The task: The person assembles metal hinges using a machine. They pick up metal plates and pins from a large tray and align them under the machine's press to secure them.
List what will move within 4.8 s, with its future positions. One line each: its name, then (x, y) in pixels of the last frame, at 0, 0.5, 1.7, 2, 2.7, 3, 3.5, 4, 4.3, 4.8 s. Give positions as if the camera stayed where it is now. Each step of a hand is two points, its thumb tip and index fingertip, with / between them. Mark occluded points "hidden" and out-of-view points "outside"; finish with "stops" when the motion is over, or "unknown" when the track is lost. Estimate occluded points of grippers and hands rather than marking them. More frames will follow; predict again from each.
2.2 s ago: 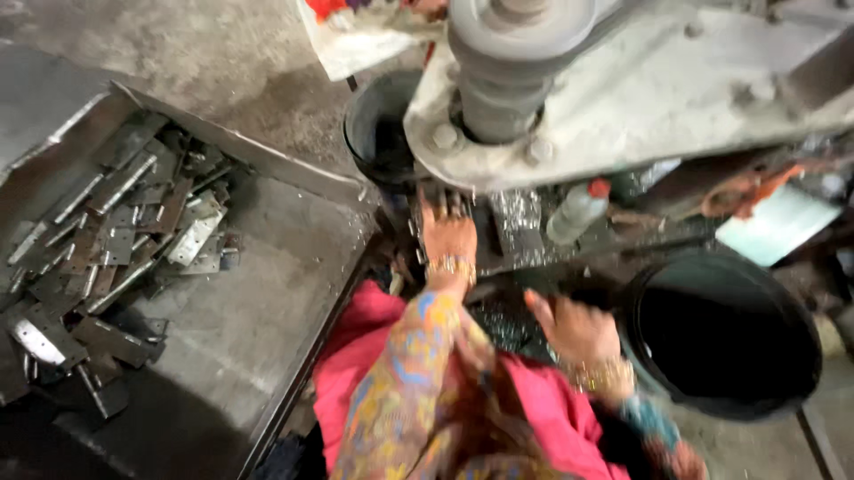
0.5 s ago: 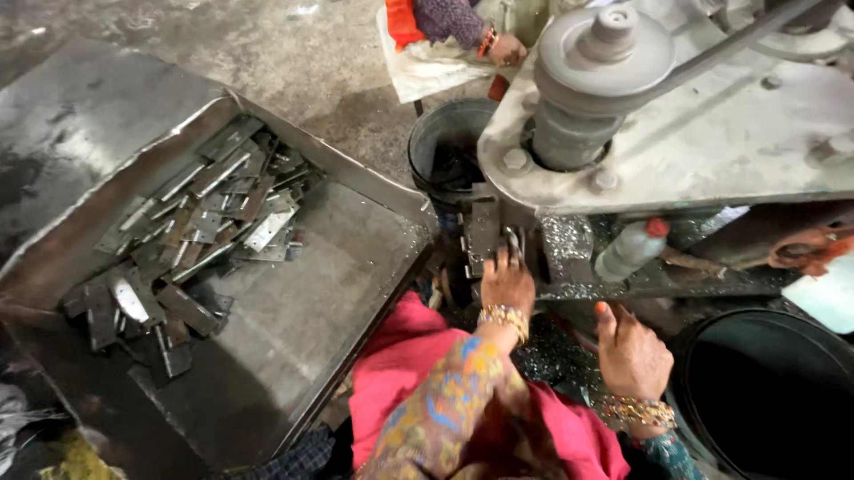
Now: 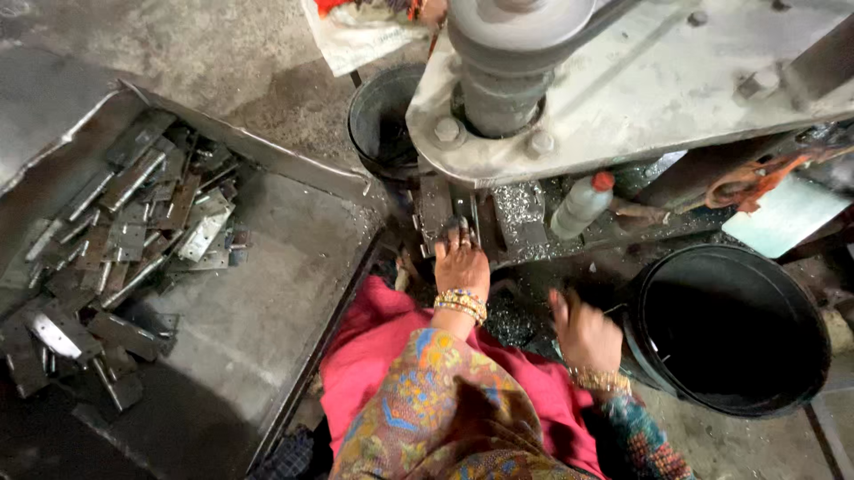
dark steel hinge: (464, 223) (465, 223) (470, 216) (454, 196) hidden hidden hidden hidden hidden hidden
dark steel hinge: hidden hidden hidden hidden hidden hidden hidden (150, 361) (173, 357) (255, 342)
brownish steel hinge: (127, 336) (127, 336) (127, 336) (127, 336) (127, 336) (127, 336) (127, 336) (150, 335) (185, 330) (274, 324)
bent metal machine lever: (540, 301) (529, 291) (534, 316) (534, 288) (580, 303) (580, 303) (580, 303) (580, 296) (566, 304) (538, 304)
left hand: (476, 257)/(471, 247) (482, 247)/(474, 236) (482, 230)/(473, 211) (470, 211)/(464, 203) (438, 263)/(428, 231) (292, 317)/(262, 308) (183, 330)/(108, 369) (198, 342)/(145, 355) (217, 348)/(178, 346) (286, 342)/(255, 325)
right hand: (556, 307)/(573, 320) (538, 298)/(567, 313) (551, 319)/(571, 337) (550, 305)/(577, 323) (524, 418)/(507, 405) (495, 416)/(486, 408) (534, 359)/(528, 353) (576, 293)/(576, 288) (595, 296)/(598, 294) (570, 300)/(581, 310)

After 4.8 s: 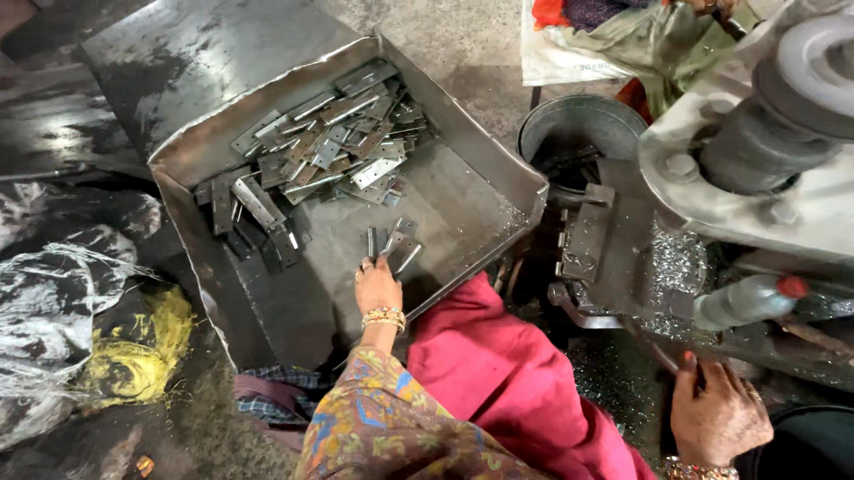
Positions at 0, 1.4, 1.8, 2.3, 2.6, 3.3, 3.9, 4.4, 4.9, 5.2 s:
dark steel hinge: (375, 271) (605, 352) (584, 327) (611, 281) (615, 270) (616, 261) (619, 251) (621, 251) (609, 226) (609, 229)
narrow steel hinge: (372, 243) (383, 264) stops
bent metal machine lever: (654, 349) (744, 367) (744, 367) (687, 333) (672, 367) (675, 359) (669, 367) (666, 373) (660, 373) (696, 345)
left hand: (398, 282)/(380, 257) (602, 367)/(608, 350) (561, 318)/(556, 303) (611, 307)/(608, 292) (614, 294)/(612, 280) (615, 286)/(612, 274) (620, 274)/(617, 258) (625, 271)/(622, 260) (627, 245)/(626, 233) (627, 273)/(630, 240)
right hand: (694, 359)/(700, 374) (617, 396)/(630, 355) (710, 368)/(728, 340) (678, 354)/(686, 358) (668, 380)/(683, 397) (675, 369)/(691, 408) (674, 378)/(680, 405) (670, 391)/(675, 400) (662, 396)/(665, 418) (699, 349)/(704, 361)

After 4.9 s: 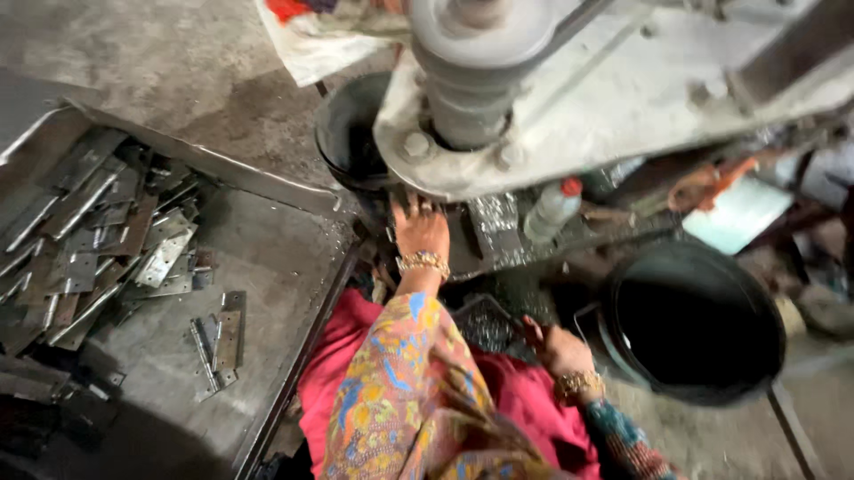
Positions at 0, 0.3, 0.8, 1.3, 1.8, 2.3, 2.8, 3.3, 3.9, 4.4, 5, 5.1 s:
dark steel hinge: (422, 203) (422, 206) (459, 227) (443, 233) (442, 226) (436, 216) (436, 211) (434, 207) hidden hidden hidden hidden
narrow steel hinge: (204, 356) (204, 356) (204, 356) (204, 356) (204, 356) (204, 356) (204, 356) (204, 356) (204, 356) (197, 344) (436, 247) (448, 239)
brownish steel hinge: (229, 337) (229, 337) (229, 337) (229, 337) (229, 337) (229, 337) (229, 337) (229, 337) (220, 313) (218, 355) stops
bent metal machine lever: (512, 319) (514, 294) (523, 316) (499, 282) (503, 296) (507, 305) (513, 309) (515, 312) (507, 312) (498, 315) (499, 305) (503, 302)
left hand: (443, 214)/(440, 202) (453, 241)/(444, 208) (476, 229)/(462, 219) (451, 259)/(445, 238) (454, 247)/(447, 223) (448, 243)/(442, 227) (446, 228)/(445, 205) (445, 228)/(440, 208) (280, 309)/(251, 298) (214, 333)/(216, 332) (431, 262)/(423, 239) (445, 263)/(443, 235)
right hand: (529, 331)/(541, 344) (529, 286)/(541, 290) (531, 280)/(544, 279) (510, 281)/(536, 296) (521, 303)/(545, 319) (524, 313)/(540, 326) (527, 317)/(548, 338) (535, 325)/(551, 335) (530, 277)/(551, 283) (522, 282)/(547, 290) stops

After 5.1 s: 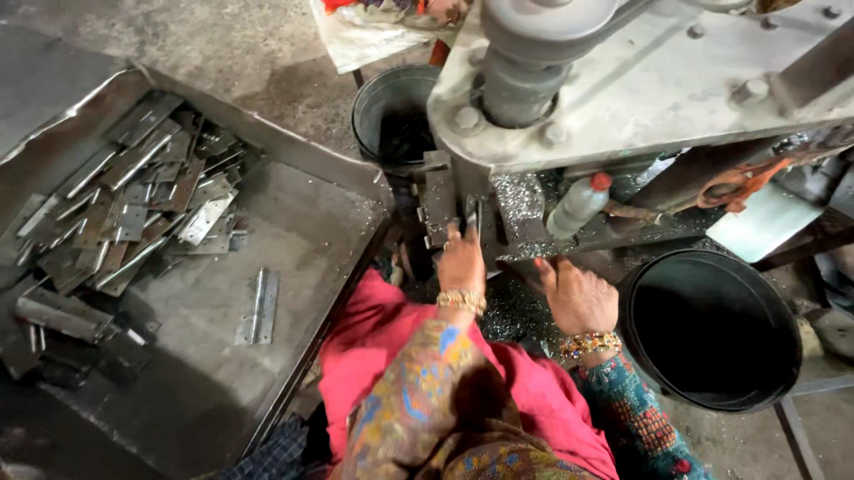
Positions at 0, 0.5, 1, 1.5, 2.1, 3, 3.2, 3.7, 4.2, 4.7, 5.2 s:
narrow steel hinge: (474, 219) (467, 220) (466, 218) (465, 200) (464, 195) (447, 188) (447, 188) (448, 189) (483, 241) (475, 227) (473, 217)
bent metal machine lever: (526, 275) (525, 299) (523, 300) (527, 293) (524, 295) (525, 297) (526, 293) (525, 298) (536, 289) (534, 273) (528, 294)
left hand: (468, 245)/(467, 218) (474, 246)/(470, 237) (472, 245)/(469, 221) (478, 225)/(468, 210) (473, 215)/(470, 201) (462, 201)/(459, 182) (463, 204)/(460, 182) (466, 211)/(465, 191) (482, 265)/(490, 248) (478, 260)/(473, 238) (478, 244)/(473, 226)
right hand: (539, 263)/(561, 278) (540, 306)/(565, 326) (540, 308)/(560, 328) (542, 299)/(566, 315) (539, 300)/(561, 317) (539, 304)/(565, 332) (536, 302)/(560, 320) (541, 307)/(560, 327) (556, 250)/(558, 254) (549, 250)/(567, 269) (546, 304)/(565, 316)

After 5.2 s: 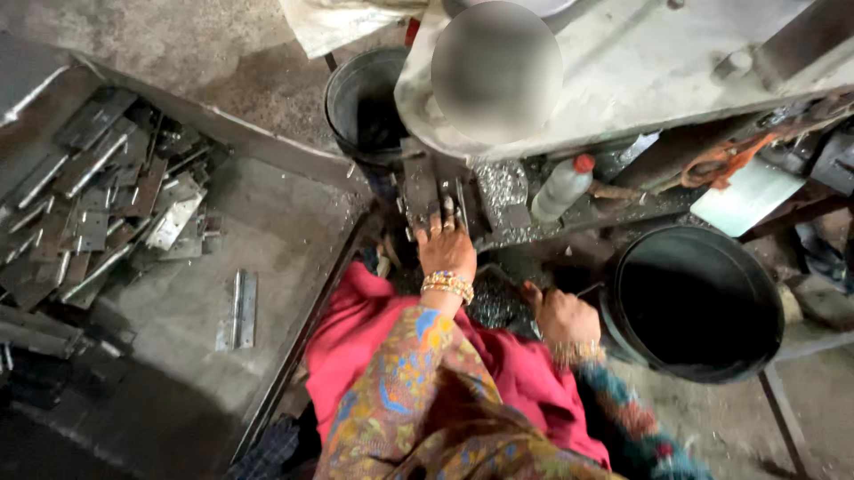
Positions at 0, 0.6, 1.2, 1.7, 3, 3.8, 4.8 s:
narrow steel hinge: (454, 205) (454, 209) (449, 203) (450, 188) hidden hidden hidden
brownish steel hinge: (237, 311) (237, 311) (237, 311) (237, 311) (237, 311) (242, 297) (452, 228)
left hand: (460, 232)/(454, 214) (462, 234)/(456, 217) (463, 220)/(456, 206) (456, 209)/(453, 189) (400, 247)/(385, 216) (262, 311)/(223, 312) (460, 240)/(452, 221)
right hand: (531, 290)/(550, 301) (532, 288)/(552, 311) (530, 282)/(551, 300) (529, 283)/(552, 304) (521, 260)/(546, 270) (528, 255)/(553, 267) (517, 262)/(543, 279)

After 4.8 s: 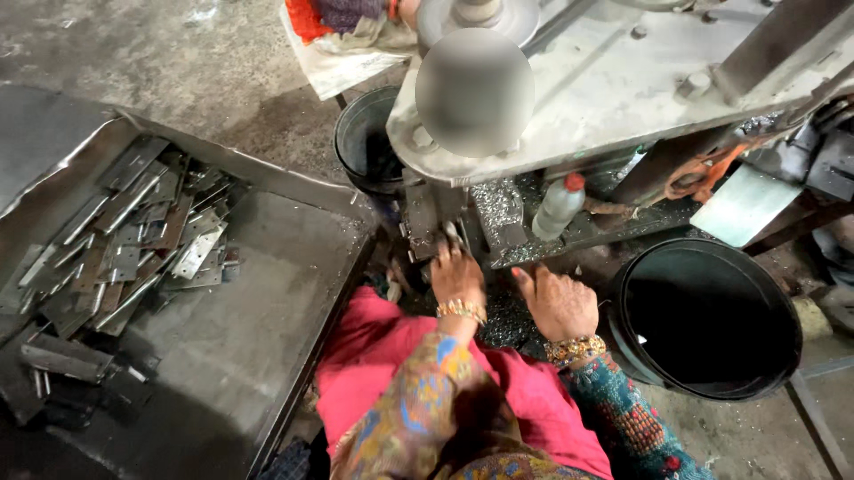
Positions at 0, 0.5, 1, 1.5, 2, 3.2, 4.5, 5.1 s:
brownish steel hinge: (454, 240) (449, 220) (453, 224) (452, 213) (451, 222) (433, 193) (455, 215) (458, 219)
bent metal machine lever: (510, 276) (510, 291) (516, 298) (516, 285) (515, 304) (522, 285) (519, 291) (521, 292)
left hand: (465, 252)/(457, 235) (459, 251)/(455, 232) (460, 253)/(457, 233) (463, 241)/(457, 222) (462, 240)/(455, 220) (453, 209)/(450, 188) (463, 236)/(456, 211) (464, 249)/(460, 227)
right hand: (516, 272)/(543, 288) (529, 302)/(551, 317) (530, 303)/(547, 327) (532, 296)/(555, 309) (532, 315)/(555, 327) (539, 289)/(554, 295) (533, 299)/(564, 321) (539, 305)/(559, 316)

